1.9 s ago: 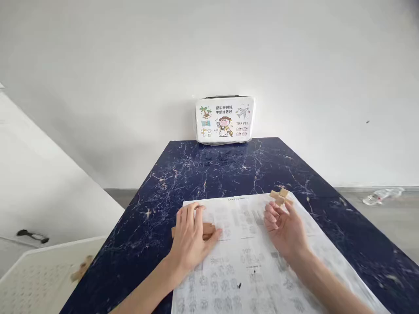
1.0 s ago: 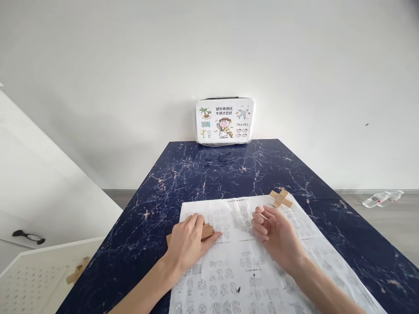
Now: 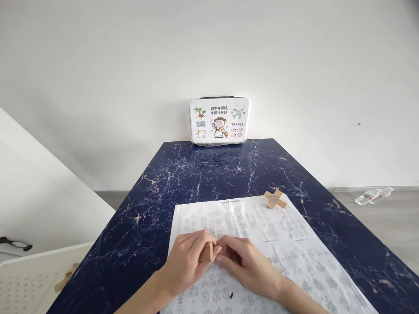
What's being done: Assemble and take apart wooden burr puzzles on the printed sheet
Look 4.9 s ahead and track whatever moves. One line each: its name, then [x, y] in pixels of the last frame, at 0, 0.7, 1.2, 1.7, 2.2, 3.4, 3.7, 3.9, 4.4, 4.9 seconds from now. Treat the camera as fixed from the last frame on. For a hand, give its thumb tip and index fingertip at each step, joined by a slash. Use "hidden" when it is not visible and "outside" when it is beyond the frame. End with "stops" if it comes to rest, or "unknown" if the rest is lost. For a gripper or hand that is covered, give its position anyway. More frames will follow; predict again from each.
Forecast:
flat-slat wooden burr puzzle: [207, 252] [203, 236] [200, 231] [205, 237] [203, 236] [200, 230] [201, 230] [201, 230] [204, 235] [204, 235]
slotted wooden slat marked 2: [226, 253] [219, 236] [216, 244] [216, 257] [223, 247] [236, 212] [236, 210] [236, 208] stops
notched wooden slat marked 1: hidden hidden hidden hidden hidden [218, 222] [219, 223] [218, 225] [221, 227] [224, 233]
left hand: [216, 246]/[213, 253] [205, 235]/[211, 231] [203, 231]/[209, 230] [215, 237]/[220, 229] [212, 230]/[219, 230] [214, 229]/[216, 241] [214, 229]/[215, 245] [214, 229]/[217, 242] [219, 235]/[220, 248] [216, 234]/[223, 227]
right hand: [216, 256]/[219, 262] [226, 230]/[227, 242] [227, 230]/[226, 243] [227, 239]/[221, 251] [233, 231]/[230, 244] [245, 213]/[243, 225] [245, 214]/[239, 217] [246, 214]/[242, 218] [246, 214]/[239, 216] [245, 213]/[239, 214]

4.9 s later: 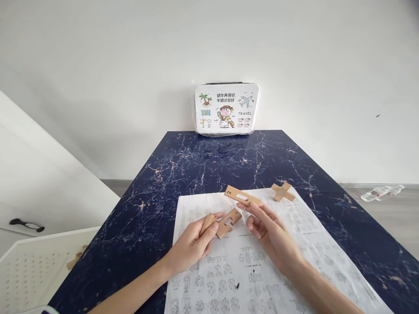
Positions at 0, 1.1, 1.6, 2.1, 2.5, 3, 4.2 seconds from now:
flat-slat wooden burr puzzle: [208, 224] [209, 215] [223, 218] [221, 219] [221, 222] [222, 221] [211, 210]
slotted wooden slat marked 2: [243, 197] [235, 204] [233, 207] [229, 209] [228, 214] [222, 222] [211, 208]
notched wooden slat marked 1: [228, 222] [226, 238] hidden hidden hidden hidden [224, 242]
left hand: [221, 223]/[227, 217] [211, 218]/[213, 216] [221, 232]/[233, 217] [221, 233]/[232, 219] [221, 234]/[231, 230] [222, 231]/[229, 235] [211, 211]/[213, 219]
right hand: [252, 204]/[244, 205] [243, 209]/[237, 214] [239, 215]/[234, 218] [238, 222]/[234, 222] [238, 228]/[235, 232] [235, 237]/[229, 234] [225, 246]/[233, 248]

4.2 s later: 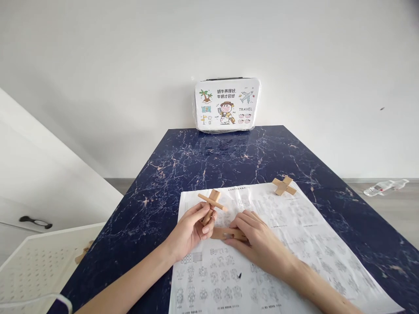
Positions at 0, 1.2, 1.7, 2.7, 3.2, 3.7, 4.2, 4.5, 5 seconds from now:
flat-slat wooden burr puzzle: [212, 203] [210, 199] [212, 201] [223, 210] [223, 218] [224, 221] [223, 220] [223, 220] [228, 214]
notched wooden slat marked 1: [226, 234] [235, 205] [232, 207] [227, 214] [224, 220] [223, 221] [223, 219] [222, 219] hidden
left hand: [212, 205]/[214, 212] [211, 201]/[216, 205] [211, 203]/[215, 211] [218, 214]/[215, 232] [219, 219]/[220, 238] [219, 224]/[226, 247] [229, 235]/[235, 218] [231, 239]/[233, 216] [223, 222]/[232, 235]
right hand: [226, 238]/[235, 240] [240, 212]/[232, 209] [240, 211]/[233, 214] [238, 219]/[232, 226] [234, 226]/[233, 242] [232, 225]/[235, 242] [234, 220]/[238, 242] [234, 224]/[238, 243] [237, 219]/[232, 232]

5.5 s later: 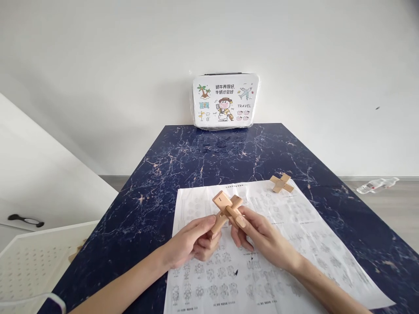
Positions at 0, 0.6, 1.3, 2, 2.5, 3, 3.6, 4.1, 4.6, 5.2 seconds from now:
flat-slat wooden burr puzzle: [228, 212] [227, 215] [224, 212] [259, 180] stops
pale square-bar wooden burr puzzle: [282, 184] [282, 184] [282, 184] [282, 184] [282, 184] [283, 179] [278, 178] stops
left hand: [217, 216]/[208, 238] [217, 219]/[211, 241] [212, 209]/[211, 240] [214, 210]/[209, 231] [215, 210]/[210, 230] [214, 209]/[209, 229] [212, 209]/[209, 230] [214, 210]/[210, 230] stops
right hand: [236, 216]/[232, 229] [237, 222]/[233, 234] [232, 220]/[230, 237] [264, 182]/[257, 192] [262, 181]/[259, 189] [285, 176]/[282, 194] [279, 179]/[279, 182] [278, 178]/[277, 182] [285, 175]/[281, 183] [289, 172]/[295, 170]

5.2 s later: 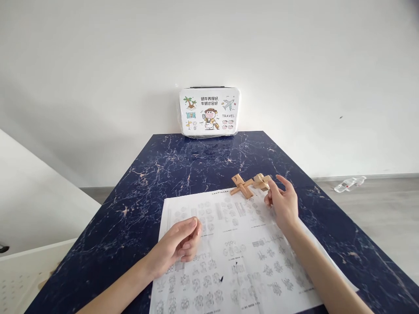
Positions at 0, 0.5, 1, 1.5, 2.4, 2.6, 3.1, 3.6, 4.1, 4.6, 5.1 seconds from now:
pale square-bar wooden burr puzzle: [263, 182] [264, 182] [220, 211] [201, 226] [201, 230] [202, 231] [201, 233] [203, 234] [208, 223] [211, 222] [204, 237]
pale wooden key bar: hidden hidden hidden hidden hidden hidden hidden hidden [198, 228] [184, 214] [180, 209]
pale notched wooden bar marked 1: hidden hidden hidden hidden hidden hidden hidden hidden hidden [211, 215] [203, 230]
left hand: [199, 221]/[194, 241] [198, 220]/[194, 241] [202, 226]/[200, 222] [197, 218]/[208, 219] [201, 223]/[205, 239] [201, 221]/[204, 241] [207, 240]/[207, 221] [211, 252]/[213, 220] [206, 239]/[206, 212] [194, 221]/[187, 199] [209, 251]/[204, 217]
right hand: [267, 179]/[274, 176] [266, 178]/[271, 181] [227, 217]/[226, 208] [211, 238]/[209, 225] [213, 237]/[207, 230] [212, 238]/[208, 233] [213, 232]/[215, 244] [214, 235]/[215, 238] [222, 223]/[219, 225] [223, 216]/[220, 227] [214, 225]/[214, 242]

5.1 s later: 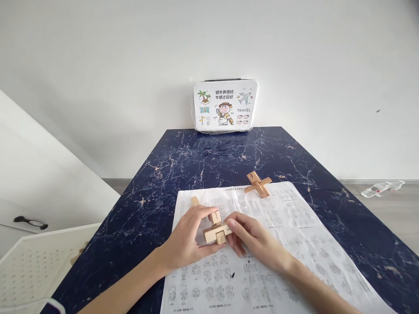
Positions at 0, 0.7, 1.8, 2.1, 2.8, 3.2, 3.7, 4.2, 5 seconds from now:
flat-slat wooden burr puzzle: [258, 184] [258, 184] [258, 184] [258, 184] [258, 184] [258, 184] [258, 184] [258, 184] [248, 185]
pale square-bar wooden burr puzzle: [218, 230] [223, 223] [224, 211] [219, 213] [205, 217] [190, 206] [180, 199] [171, 198] [171, 198]
pale wooden key bar: [195, 201] [195, 201] [188, 207] [192, 211] [198, 219] [188, 214] [177, 207] [166, 202] [166, 202]
pale notched wooden bar marked 1: [217, 223] [207, 214] [198, 207] [198, 206] [202, 216] [192, 211] [181, 204] [171, 198] [171, 198]
left hand: [223, 245]/[218, 210] [220, 236]/[210, 215] [197, 218]/[187, 203] [205, 228]/[203, 192] [215, 230]/[218, 206] [198, 205]/[197, 198] [189, 196]/[186, 185] [210, 232]/[215, 236] [210, 230]/[216, 234]
right hand: [229, 219]/[228, 236] [238, 224]/[231, 215] [230, 220]/[231, 215] [227, 227]/[222, 218] [225, 238]/[209, 217] [227, 233]/[212, 216] [237, 209]/[234, 212] [243, 201]/[244, 186] [248, 199]/[248, 199]

